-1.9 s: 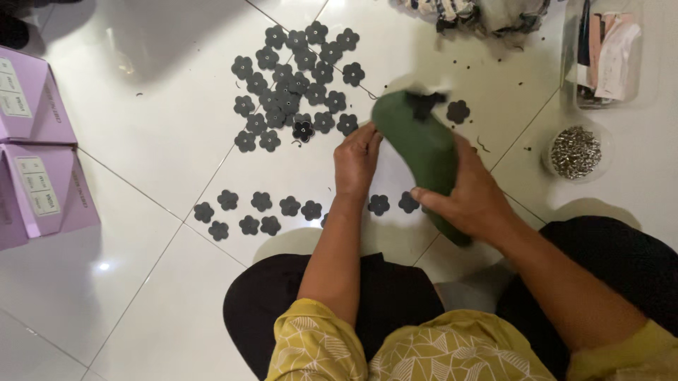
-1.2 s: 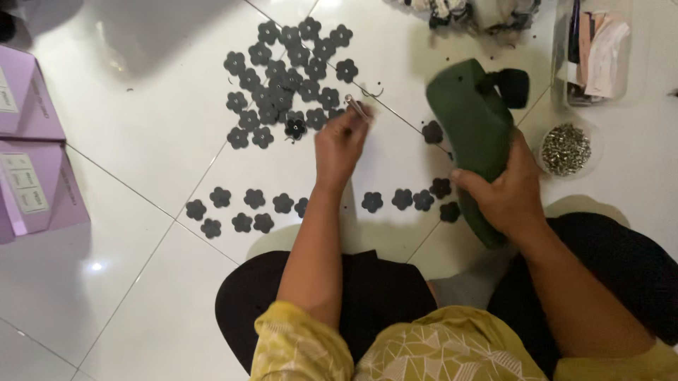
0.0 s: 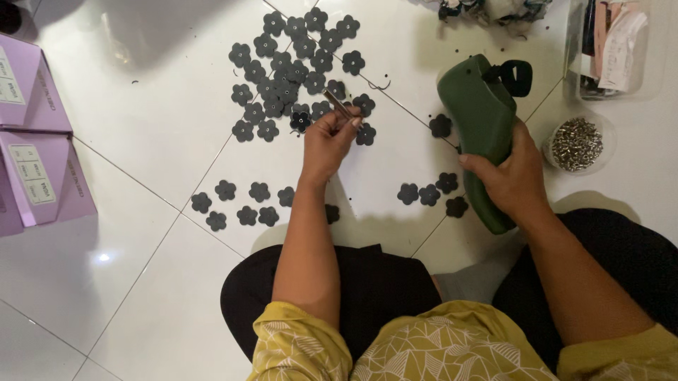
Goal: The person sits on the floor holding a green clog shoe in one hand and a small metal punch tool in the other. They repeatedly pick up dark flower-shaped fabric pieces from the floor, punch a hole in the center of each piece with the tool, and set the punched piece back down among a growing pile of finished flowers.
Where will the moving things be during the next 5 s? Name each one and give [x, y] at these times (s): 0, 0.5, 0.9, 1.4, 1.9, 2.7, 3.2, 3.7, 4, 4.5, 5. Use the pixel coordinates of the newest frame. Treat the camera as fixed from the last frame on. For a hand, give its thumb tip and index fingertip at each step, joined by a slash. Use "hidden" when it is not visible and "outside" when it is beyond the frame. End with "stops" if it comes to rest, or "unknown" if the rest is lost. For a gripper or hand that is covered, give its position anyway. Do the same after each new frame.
green shoe-shaped last: [482, 132] [479, 133] [478, 132] [474, 134] [424, 139] [560, 97] [528, 107] [520, 112] [518, 113] [511, 114] [509, 116]
small metal punch tool: [339, 107] [348, 116] [350, 118] [364, 125] [370, 126] [476, 137] [354, 107] [344, 109] stops
dark fabric flower: [366, 134] [365, 137] [366, 137] [368, 137] [370, 137] [330, 112] stops
dark fabric flower: [441, 126] [441, 126] [441, 126] hidden hidden [437, 124] [399, 123] [364, 122] stops
left hand: [357, 123]/[358, 114] [362, 130]/[363, 119] [364, 131]/[364, 120] [369, 136]/[368, 125] [370, 135]/[368, 123] [457, 144]/[461, 131] [368, 121]/[364, 109] [357, 116]/[353, 105] [361, 118]/[356, 106] stops
right hand: [464, 159]/[495, 122] [463, 160]/[499, 118] [462, 162]/[494, 118] [456, 192]/[486, 139] [412, 198]/[447, 125] [536, 121]/[567, 88] [510, 129]/[532, 100] [501, 134]/[527, 104] [498, 134]/[525, 104] [492, 138]/[523, 105] [491, 139]/[521, 105]

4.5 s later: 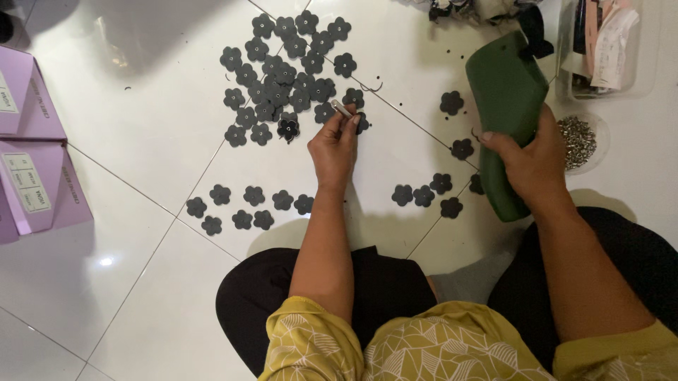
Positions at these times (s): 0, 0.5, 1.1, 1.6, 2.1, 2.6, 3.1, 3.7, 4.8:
green shoe-shaped last: [506, 112] [504, 114] [514, 113] [407, 123] [512, 120] [417, 162] [456, 137] [453, 137] [427, 153]
small metal punch tool: [343, 110] [342, 110] [357, 111] [362, 112] [306, 96] [335, 110] [375, 123] [380, 121] hidden
dark fabric flower: [360, 123] [360, 123] [363, 123] [365, 122] [322, 110] stops
dark fabric flower: [451, 103] [451, 103] [451, 103] [451, 103] [451, 103] [420, 121] [392, 137] [392, 138] hidden
left hand: [356, 119]/[350, 107] [356, 120]/[351, 109] [363, 122]/[356, 110] [363, 120]/[357, 109] [318, 106]/[311, 95] [352, 118]/[347, 106] [389, 134]/[388, 122] [390, 133]/[388, 120] [394, 136]/[393, 125]
right hand: [488, 137]/[518, 103] [487, 138]/[517, 102] [461, 188]/[486, 136] [393, 182]/[424, 110] [488, 143]/[535, 89] [408, 192]/[428, 129] [443, 159]/[474, 104] [439, 161]/[475, 105] [424, 188]/[450, 126]

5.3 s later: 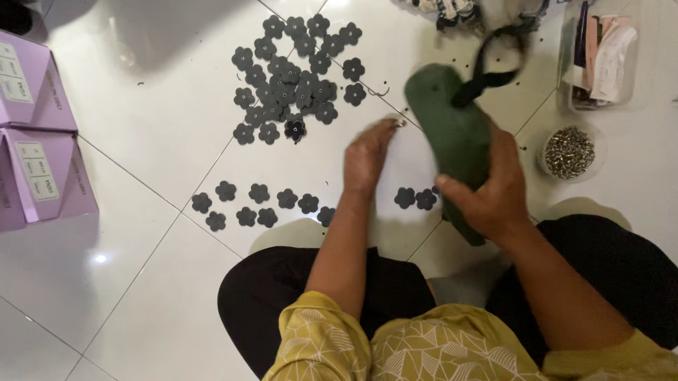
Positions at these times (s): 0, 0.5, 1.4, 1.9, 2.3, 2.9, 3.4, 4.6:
green shoe-shaped last: [456, 143] [504, 121] [490, 130] [486, 133] [482, 136] [452, 138] [409, 144] [500, 168]
small metal punch tool: [396, 124] [422, 183] [336, 111] [331, 110] [336, 113] [347, 116] [355, 117] [436, 189]
dark fabric flower: [405, 197] [385, 171] [353, 128] [353, 128] [353, 127] [354, 126] [357, 126] [325, 102]
left hand: [389, 131]/[389, 121] [410, 208]/[414, 203] [352, 123]/[349, 114] [348, 122]/[346, 113] [350, 122]/[348, 113] [355, 125]/[349, 113] [358, 127]/[351, 115] [427, 203]/[433, 199]
right hand: [442, 180]/[480, 121] [485, 147]/[516, 106] [472, 155]/[507, 108] [468, 158]/[500, 110] [465, 161]/[494, 112] [446, 192]/[471, 135] [400, 189]/[426, 127] [487, 188]/[522, 142]

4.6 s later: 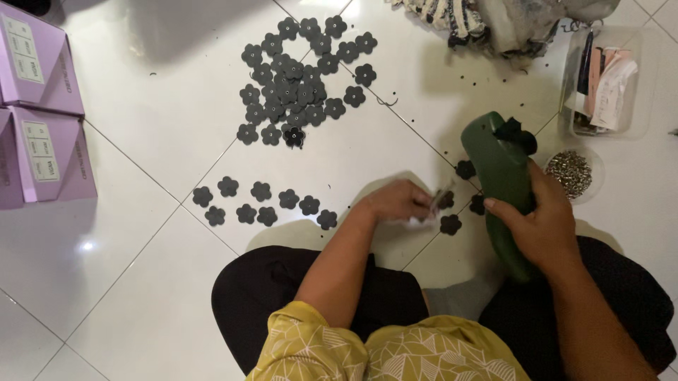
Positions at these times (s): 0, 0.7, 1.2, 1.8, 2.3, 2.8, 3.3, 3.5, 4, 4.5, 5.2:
green shoe-shaped last: [503, 185] [495, 181] [493, 180] [492, 181] [471, 180] [411, 160] [453, 151] [517, 181] [522, 174] [507, 178] [505, 178]
small metal punch tool: [438, 201] [330, 108] [328, 108] [333, 109] [372, 119] [366, 114] [361, 109] [391, 108] [446, 175] [331, 105] [337, 110]
dark fabric flower: hidden [352, 122] [352, 122] [353, 123] hidden hidden hidden [334, 114] [334, 114] hidden hidden
dark fabric flower: [445, 199] [445, 199] [445, 199] [445, 199] [445, 199] [445, 199] [445, 199] [445, 199] [422, 160] [352, 125] [352, 125]
left hand: [428, 215]/[434, 212] [346, 115]/[343, 105] [347, 116]/[342, 105] [350, 117]/[346, 107] [372, 128]/[368, 116] [375, 130]/[372, 117] [357, 119]/[355, 109] [387, 125]/[389, 117] [430, 178]/[440, 171] [349, 114]/[347, 105] [350, 119]/[347, 109]
right hand: [489, 204]/[526, 162] [484, 200]/[514, 157] [482, 199]/[514, 156] [481, 199]/[513, 158] [463, 204]/[494, 153] [406, 190]/[432, 129] [447, 186]/[471, 141] [506, 205]/[528, 173] [513, 194]/[529, 167] [497, 196]/[514, 167] [496, 195]/[515, 164]

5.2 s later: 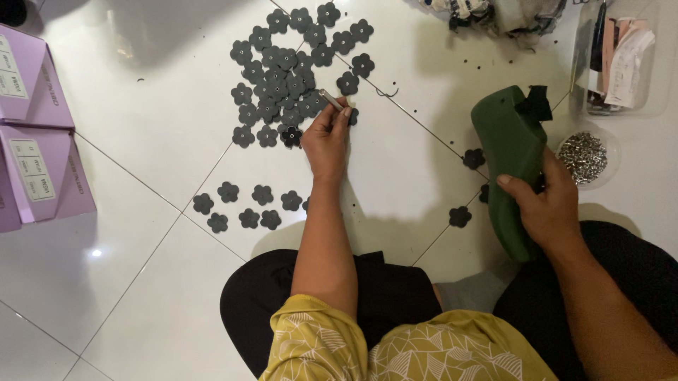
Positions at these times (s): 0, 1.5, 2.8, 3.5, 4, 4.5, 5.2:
green shoe-shaped last: [512, 161] [498, 149] [522, 164] [520, 163] [502, 129] [396, 132] [543, 148]
small metal punch tool: [333, 102] [363, 88] [337, 96] [341, 95] [360, 96] [408, 138] [470, 193]
dark fabric flower: [350, 116] [339, 105] hidden hidden hidden hidden hidden
dark fabric flower: [474, 159] [474, 159] [359, 107] [360, 108] [361, 108] [354, 105] [344, 100]
left hand: [347, 110]/[343, 100] [371, 105]/[366, 88] [355, 102]/[351, 92] [356, 104]/[351, 92] [363, 110]/[356, 95] [364, 111]/[362, 97] [457, 210]/[460, 206]
right hand: [503, 179]/[522, 145] [497, 178]/[508, 140] [522, 179]/[527, 160] [520, 179]/[526, 158] [477, 204]/[496, 156] [389, 160]/[409, 92] [536, 171]/[552, 145]

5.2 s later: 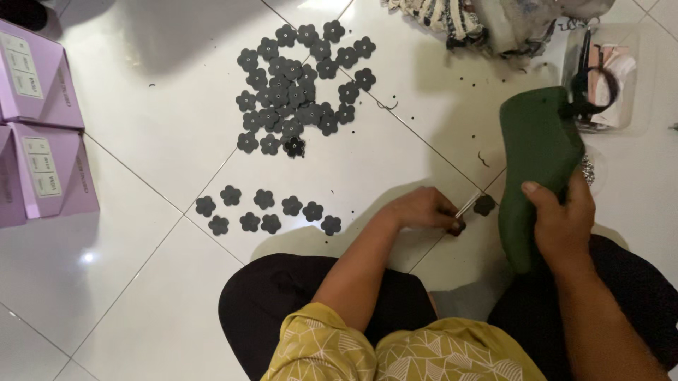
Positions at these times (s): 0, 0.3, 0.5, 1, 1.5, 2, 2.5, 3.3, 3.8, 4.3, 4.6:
green shoe-shaped last: [537, 164] [533, 168] [537, 162] [635, 152] [601, 152] [585, 154] [580, 155] [453, 130] [410, 141] [453, 164] [439, 164]
small metal punch tool: [466, 207] [361, 115] [432, 178] [482, 221] [373, 97] [336, 107] [344, 109] [369, 113] [365, 110] [350, 140] [356, 141]
dark fabric flower: [456, 225] [374, 153] stops
dark fabric flower: [484, 205] [484, 205] [484, 205] [456, 172] [410, 148] [364, 124] stops
left hand: [454, 224]/[456, 220] [371, 134]/[370, 131] [439, 186]/[445, 180] [471, 206]/[485, 192] [369, 118]/[367, 104] [357, 118]/[353, 104] [362, 119]/[356, 106] [371, 125]/[366, 112] [368, 122]/[361, 112] [370, 144]/[366, 135] [373, 148]/[368, 138]
right hand: [531, 187]/[546, 162] [527, 188]/[540, 162] [533, 181]/[548, 155] [638, 173]/[641, 164] [601, 177]/[617, 147] [583, 175]/[598, 151] [577, 173]/[591, 151] [432, 194]/[456, 138] [413, 161]/[431, 111] [448, 174]/[466, 145] [431, 182]/[459, 138]

